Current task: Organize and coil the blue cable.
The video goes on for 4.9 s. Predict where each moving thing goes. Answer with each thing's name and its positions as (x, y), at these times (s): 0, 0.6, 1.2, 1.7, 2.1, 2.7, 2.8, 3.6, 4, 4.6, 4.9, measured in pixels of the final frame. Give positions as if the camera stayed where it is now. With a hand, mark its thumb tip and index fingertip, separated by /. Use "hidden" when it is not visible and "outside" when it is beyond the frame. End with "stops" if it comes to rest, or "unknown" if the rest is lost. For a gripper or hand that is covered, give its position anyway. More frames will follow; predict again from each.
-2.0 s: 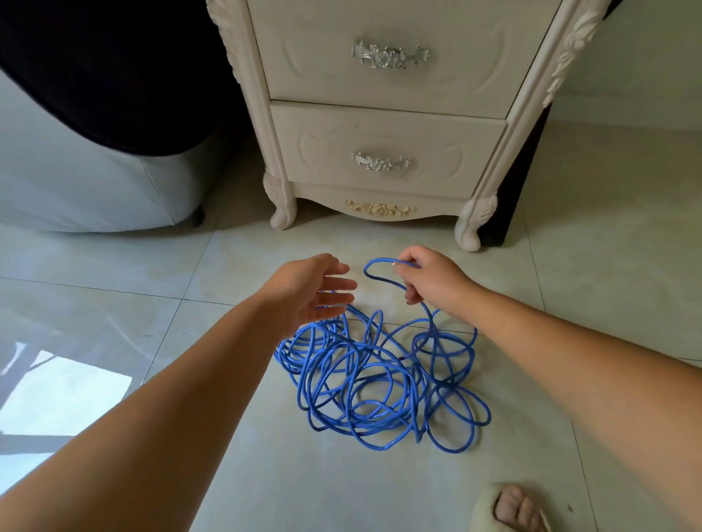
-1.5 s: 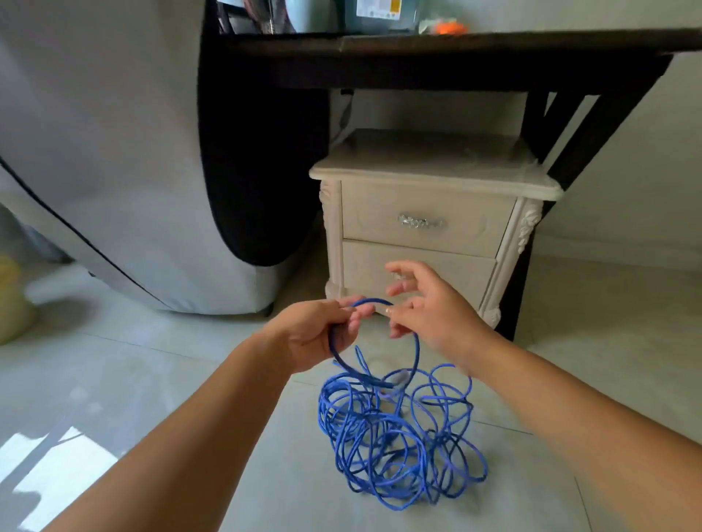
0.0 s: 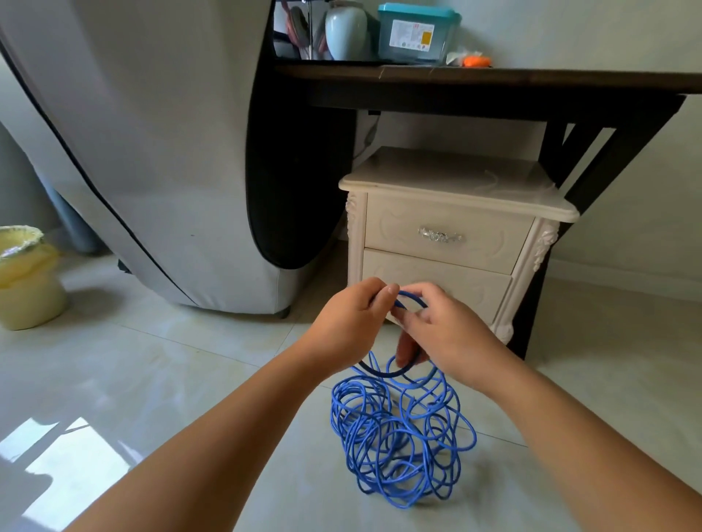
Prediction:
blue cable: (397, 417) (396, 410) (396, 417) (393, 407) (401, 407) (403, 415) (403, 415) (404, 417) (406, 405) (404, 405) (411, 406)
left hand: (389, 281)/(391, 310) (362, 259)/(381, 283) (405, 281)/(400, 321) (347, 251)/(359, 278) (373, 275)/(402, 283) (407, 269)/(397, 301) (387, 255)/(382, 288) (417, 284)/(410, 316) (370, 255)/(365, 285) (381, 267)/(394, 285) (392, 264)/(401, 292)
right hand: (402, 296)/(398, 289) (412, 295)/(396, 308) (409, 261)/(397, 292) (411, 290)/(390, 310) (445, 270)/(427, 292) (438, 278)/(422, 279) (429, 289)/(409, 295) (425, 288)/(414, 297) (444, 282)/(397, 298) (436, 293)/(417, 290) (431, 294)/(411, 296)

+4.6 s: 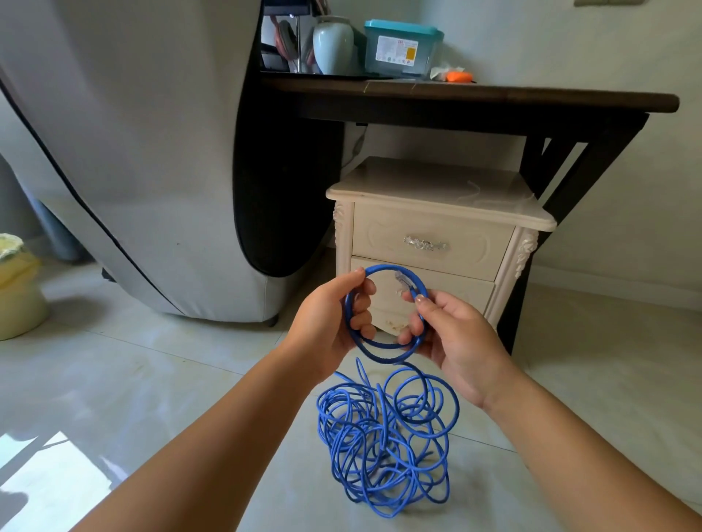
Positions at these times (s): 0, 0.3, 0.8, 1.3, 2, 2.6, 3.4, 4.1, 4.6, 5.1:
blue cable: (386, 411) (392, 411) (391, 413) (393, 413) (387, 411) (389, 421) (392, 419) (383, 417) (403, 398) (410, 397)
left hand: (363, 276)/(375, 293) (374, 273)/(383, 300) (386, 282)/(388, 295) (366, 270)/(378, 277) (370, 284)/(388, 270) (391, 284)/(386, 318) (385, 277)/(387, 308) (342, 255)/(356, 285) (424, 368)/(431, 347) (413, 384)/(424, 356)
right hand: (417, 301)/(398, 298) (411, 301)/(392, 303) (406, 305)/(399, 285) (407, 311)/(399, 307) (424, 291)/(407, 296) (390, 300)/(397, 288) (402, 290)/(403, 323) (400, 296)/(382, 302) (449, 271)/(440, 273) (483, 270)/(478, 267)

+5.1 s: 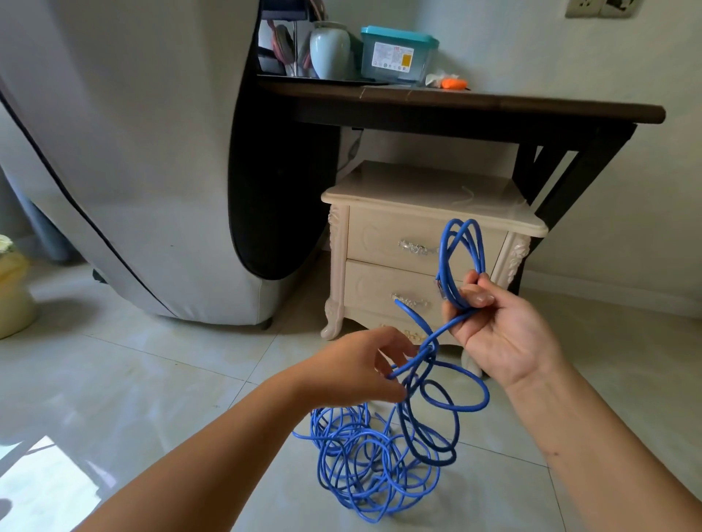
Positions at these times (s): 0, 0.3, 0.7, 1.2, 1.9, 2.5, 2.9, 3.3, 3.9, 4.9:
blue cable: (404, 400) (396, 390) (387, 390) (378, 409) (379, 415) (375, 415) (380, 416) (384, 412) (377, 412) (373, 413)
left hand: (407, 387)/(418, 360) (391, 316)/(368, 309) (396, 293)/(399, 297) (389, 301)/(389, 320) (358, 293)/(361, 306) (339, 263)/(350, 279) (341, 265)/(357, 283) (352, 277)/(373, 297) (375, 272)/(367, 305) (340, 260)/(353, 295)
right hand: (476, 275)/(471, 272) (483, 267)/(473, 272) (468, 272)/(451, 282) (415, 312)/(407, 333) (408, 312)/(414, 343) (381, 324)/(379, 286) (394, 291)/(378, 302) (401, 287)/(394, 311) (409, 269)/(377, 294) (388, 304)/(372, 303)

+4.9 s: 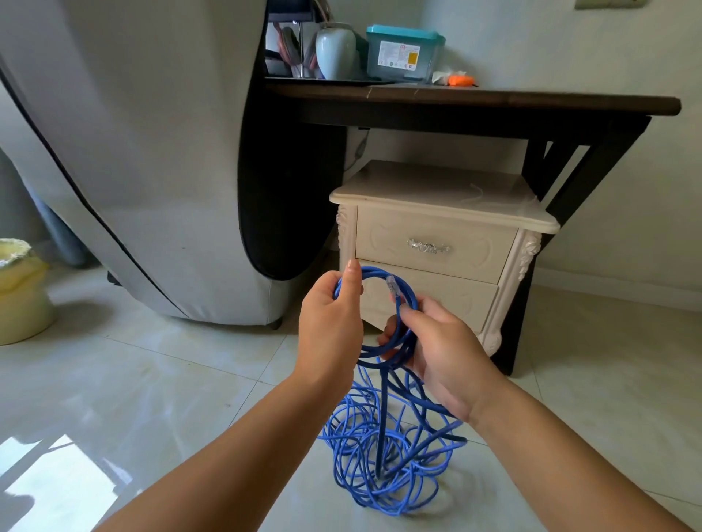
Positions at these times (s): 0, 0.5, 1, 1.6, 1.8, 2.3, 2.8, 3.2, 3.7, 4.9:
blue cable: (386, 411) (388, 409) (401, 404) (402, 381) (399, 386) (381, 404) (375, 411) (384, 413) (380, 416) (383, 427)
left hand: (351, 260)/(364, 295) (340, 262)/(350, 289) (435, 325)/(405, 315) (354, 330)/(371, 328) (364, 315)/(368, 332) (361, 325)/(372, 336) (366, 302)/(376, 313) (393, 325)/(397, 340) (399, 301)/(388, 325) (359, 288)/(378, 289)
right hand: (399, 303)/(383, 303) (401, 303)/(372, 293) (442, 257)/(436, 264) (478, 255)/(454, 240) (477, 258)/(454, 247) (436, 276)/(411, 256) (412, 315)/(388, 295) (410, 308)/(414, 274) (397, 314)/(399, 307) (410, 293)/(403, 301)

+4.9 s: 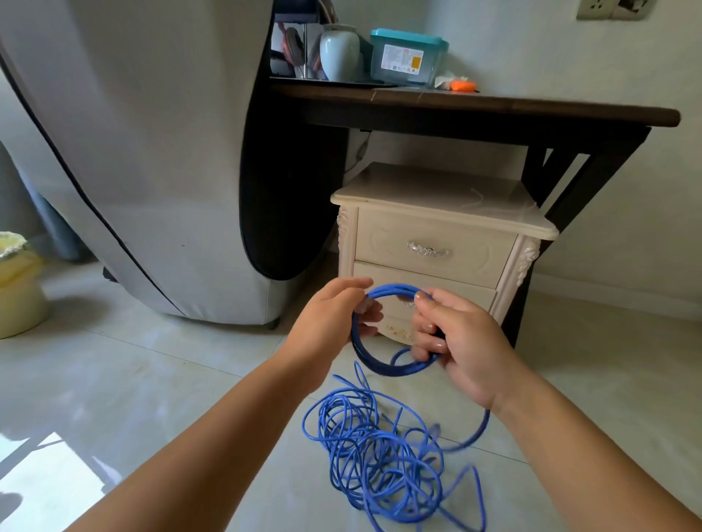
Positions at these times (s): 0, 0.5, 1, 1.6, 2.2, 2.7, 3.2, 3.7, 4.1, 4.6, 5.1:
blue cable: (384, 430) (386, 427) (394, 422) (392, 427) (389, 423) (398, 425) (397, 420) (392, 419) (392, 421) (390, 420) (383, 419)
left hand: (362, 290)/(381, 291) (398, 278)/(392, 324) (366, 274)/(392, 299) (384, 266)/(374, 305) (359, 264)/(354, 306) (409, 289)/(408, 331) (348, 262)/(361, 295) (351, 270)/(365, 301) (348, 263)/(366, 297) (354, 257)/(371, 295) (335, 259)/(352, 298)
right hand: (414, 296)/(407, 304) (424, 294)/(409, 284) (438, 282)/(424, 295) (428, 284)/(404, 302) (427, 280)/(403, 292) (417, 286)/(397, 316) (445, 318)/(388, 317) (411, 314)/(395, 315) (410, 325)/(391, 299) (413, 320)/(396, 309) (392, 304)/(387, 305)

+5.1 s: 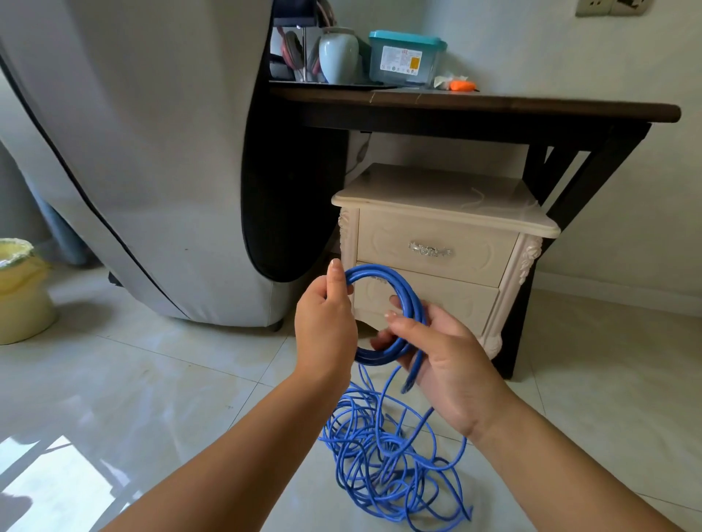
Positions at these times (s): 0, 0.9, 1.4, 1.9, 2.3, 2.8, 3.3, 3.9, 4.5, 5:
blue cable: (384, 419) (390, 430) (400, 426) (394, 419) stops
left hand: (335, 261)/(352, 299) (417, 310)/(407, 338) (365, 269)/(374, 298) (348, 263)/(368, 298) (368, 270)/(394, 288) (399, 288)/(399, 305) (360, 256)/(363, 291) (375, 278)/(387, 301) (381, 270)/(374, 311) (345, 266)/(362, 305)
right hand: (392, 305)/(387, 305) (427, 279)/(402, 262) (400, 330)/(399, 343) (433, 275)/(418, 290) (427, 275)/(425, 304) (426, 276)/(406, 290) (407, 302)/(390, 309) (427, 280)/(415, 294) (419, 282)/(403, 295) (406, 299)/(408, 295)

